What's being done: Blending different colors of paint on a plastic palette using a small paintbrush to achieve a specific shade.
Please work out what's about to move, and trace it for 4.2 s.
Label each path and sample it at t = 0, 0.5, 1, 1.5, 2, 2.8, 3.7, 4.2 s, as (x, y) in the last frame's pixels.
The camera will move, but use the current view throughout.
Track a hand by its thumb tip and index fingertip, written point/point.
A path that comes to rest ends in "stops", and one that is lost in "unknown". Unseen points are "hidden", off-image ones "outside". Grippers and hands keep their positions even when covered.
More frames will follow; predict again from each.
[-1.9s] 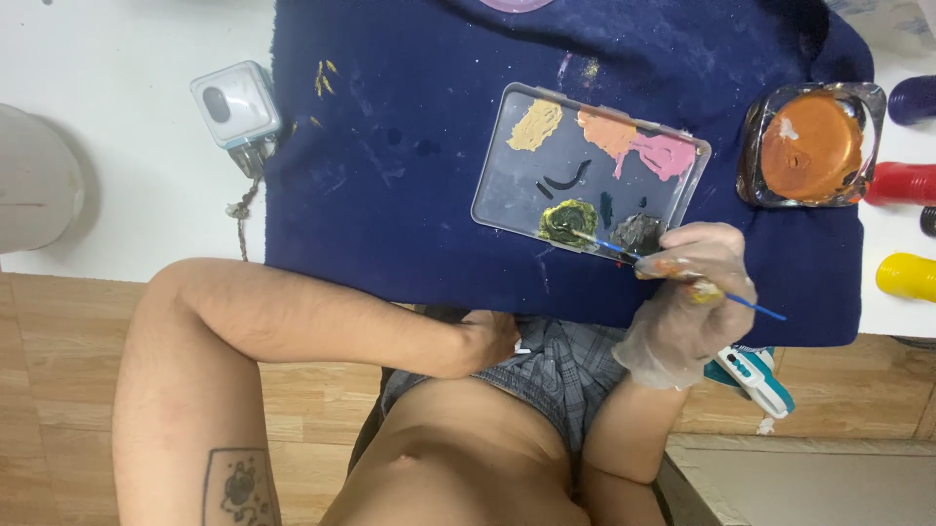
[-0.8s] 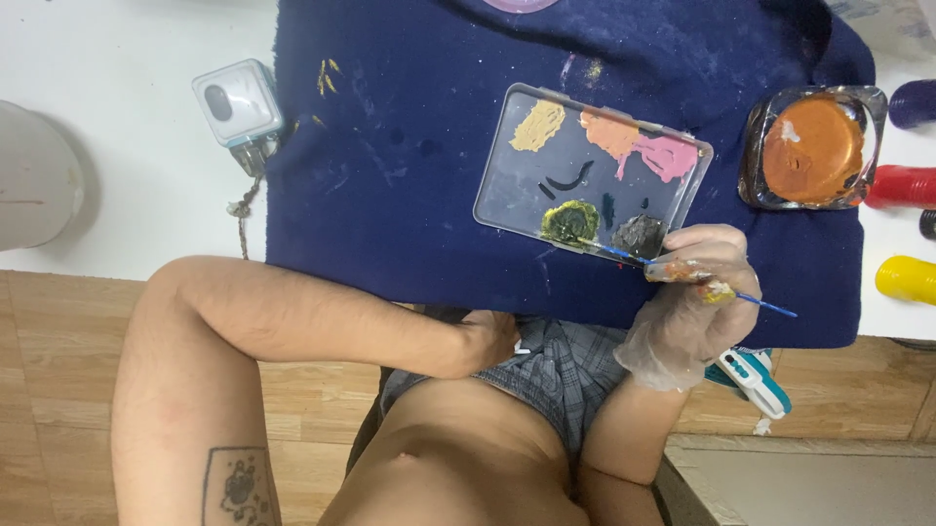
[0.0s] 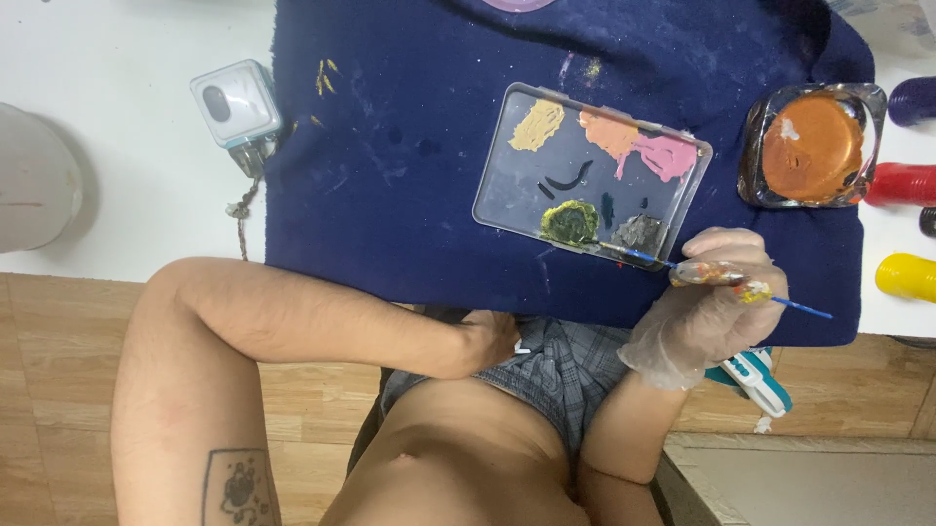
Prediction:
small blue paintbrush: (711, 279) (715, 274) (721, 271) (700, 257) (690, 264) (674, 262) (679, 270) (693, 274)
left hand: (477, 350)/(493, 344) (475, 355)/(496, 344) (474, 354)/(498, 342) (478, 352)/(491, 345) (507, 343)/(489, 339) (514, 336)/(495, 338) (509, 339)/(492, 338) (480, 350)/(490, 343)
right hand: (746, 286)/(712, 275) (747, 280)/(720, 270) (750, 277)/(722, 266) (740, 272)/(714, 258) (712, 273)/(679, 261) (702, 279)/(676, 262) (705, 283)/(669, 265) (722, 286)/(699, 270)

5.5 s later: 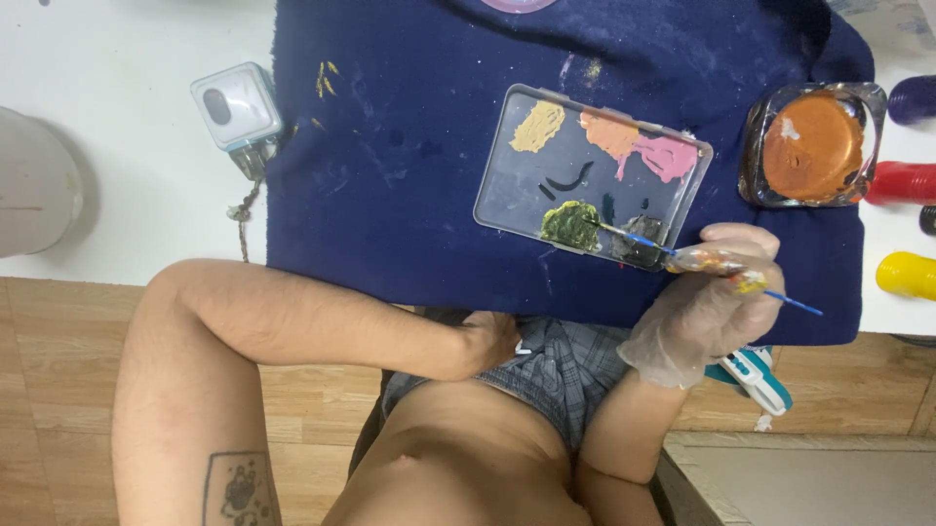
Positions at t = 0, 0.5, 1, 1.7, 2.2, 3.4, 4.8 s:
small blue paintbrush: (703, 266) (691, 275) (687, 272) (667, 271) (667, 273) (693, 290) (708, 290)
left hand: (485, 350)/(497, 343) (483, 352)/(493, 340) (508, 341)/(491, 339) (504, 344)/(489, 340) (505, 345)/(489, 340) (483, 346)/(497, 339) (476, 341)/(479, 340)
right hand: (741, 280)/(712, 263) (724, 287)/(694, 268) (709, 282)/(683, 260) (676, 288)/(661, 260) (673, 293)/(654, 264) (721, 286)/(754, 310) outside

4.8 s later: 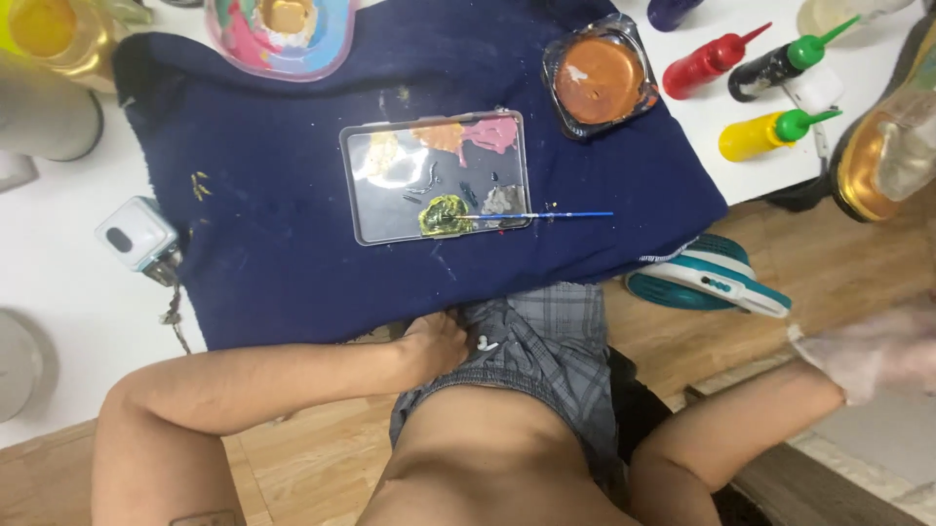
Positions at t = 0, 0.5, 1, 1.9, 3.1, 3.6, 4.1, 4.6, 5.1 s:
orange paint bottle: hidden hidden hidden hidden hidden hidden (590, 384) (567, 337) (543, 356)
blue nozzle cap: hidden hidden hidden hidden (588, 406) (584, 404) (579, 402) (540, 350) (539, 384)
left hand: (440, 355)/(447, 355) (474, 290)/(467, 275) (443, 299)/(439, 287) (481, 376)/(477, 367) (601, 433)/(603, 393) (553, 406)/(588, 398) (577, 413)/(593, 377) (556, 366)/(544, 320) (551, 402)/(570, 405)
right hand: outside (934, 169)/(915, 149) (762, 26)/(747, 42) (866, 163)/(852, 169) unknown

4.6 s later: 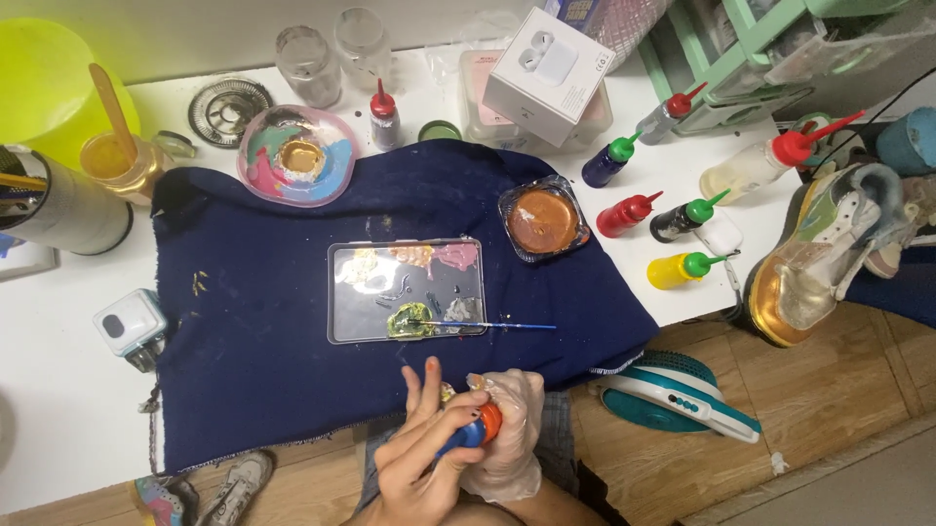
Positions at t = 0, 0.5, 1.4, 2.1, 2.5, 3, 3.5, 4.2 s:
orange paint bottle: (488, 424) (471, 445) (503, 344) (456, 317) (448, 315) (439, 313) stops
blue nozzle cap: (464, 435) (449, 462) (299, 367) (272, 359) stops
left hand: (476, 451)/(470, 407) (454, 477)/(478, 486) (265, 371)/(284, 373) (243, 351)/(264, 346) (245, 349)/(267, 345) (243, 357)/(257, 348) stops
right hand: (463, 429)/(481, 391) (430, 467)/(428, 444) (464, 352)/(501, 330) (442, 307)/(456, 298) (436, 302)/(443, 301) (454, 284)/(423, 301) (444, 290)/(428, 300) (424, 308)/(427, 286)

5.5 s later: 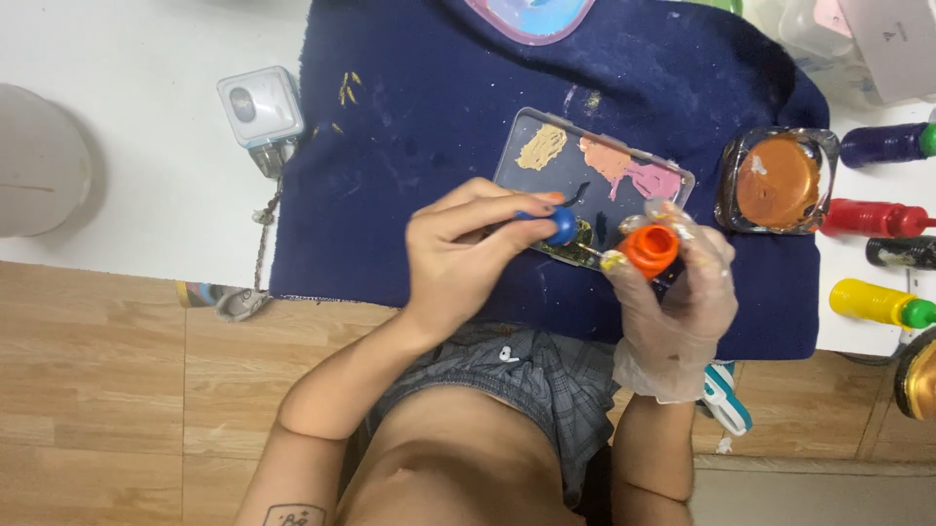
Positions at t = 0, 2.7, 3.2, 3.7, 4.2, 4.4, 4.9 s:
small blue paintbrush: (595, 253) (595, 253) (665, 287) (668, 287) (673, 273) (697, 264) (686, 264)
right hand: (609, 248)/(667, 219) (671, 290)/(684, 257) (688, 297)/(688, 284) (657, 297)/(683, 270) (639, 257)/(650, 259) (707, 250)/(676, 247) (673, 249)/(676, 253)

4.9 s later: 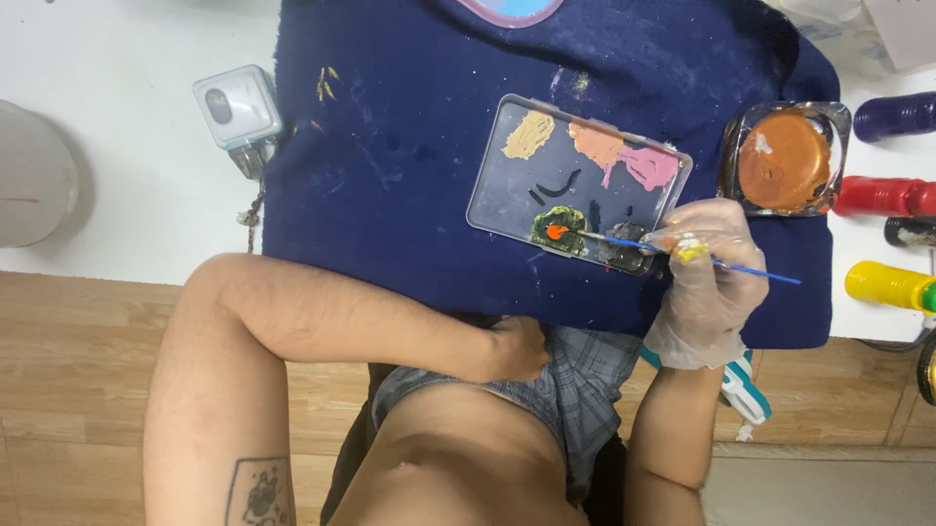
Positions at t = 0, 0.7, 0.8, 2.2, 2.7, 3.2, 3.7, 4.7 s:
small blue paintbrush: (682, 256) (674, 263) (684, 259) (686, 254) (670, 254) (667, 255) (669, 253) (664, 248)
right hand: (666, 241)/(670, 245) (662, 247)/(657, 255) (672, 247)/(664, 254) (698, 244)/(685, 248) (667, 240)/(661, 247) (659, 244)/(656, 249) stops

